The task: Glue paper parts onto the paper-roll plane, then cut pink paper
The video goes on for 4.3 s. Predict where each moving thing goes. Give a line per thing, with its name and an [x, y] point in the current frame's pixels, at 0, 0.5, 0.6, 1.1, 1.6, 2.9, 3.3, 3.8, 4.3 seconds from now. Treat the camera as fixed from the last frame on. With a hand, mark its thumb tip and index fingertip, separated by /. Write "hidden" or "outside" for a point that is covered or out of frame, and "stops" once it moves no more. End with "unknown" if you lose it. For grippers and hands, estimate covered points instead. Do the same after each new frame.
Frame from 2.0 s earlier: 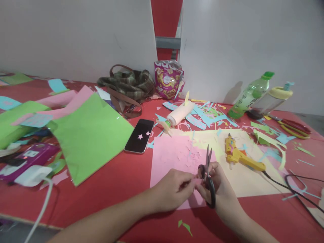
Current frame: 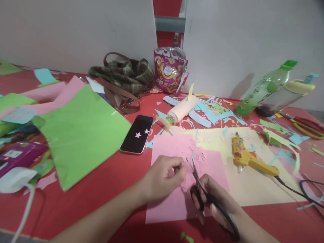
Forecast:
black-handled scissors: [200, 188] [200, 189] [199, 189] [198, 189] [198, 190] [200, 187] [198, 186] [198, 185] [215, 174]
small pink paper piece: [186, 167] [185, 166] [185, 165] [184, 165] [185, 167] [190, 170] [191, 170] [191, 170] [199, 186]
left hand: [184, 167]/[175, 178] [183, 167]/[173, 179] [183, 168]/[172, 179] [182, 168]/[174, 181] [183, 169]/[176, 182] [189, 168]/[184, 184] [190, 165]/[190, 184] [191, 165]/[191, 183] [197, 184]/[189, 200]
right hand: [215, 207]/[206, 200] [213, 212]/[206, 203] [212, 212]/[206, 203] [211, 214]/[207, 202] [206, 210]/[206, 203] [208, 203]/[205, 200] [205, 200]/[204, 200] [202, 199]/[205, 200] [206, 187]/[215, 181]

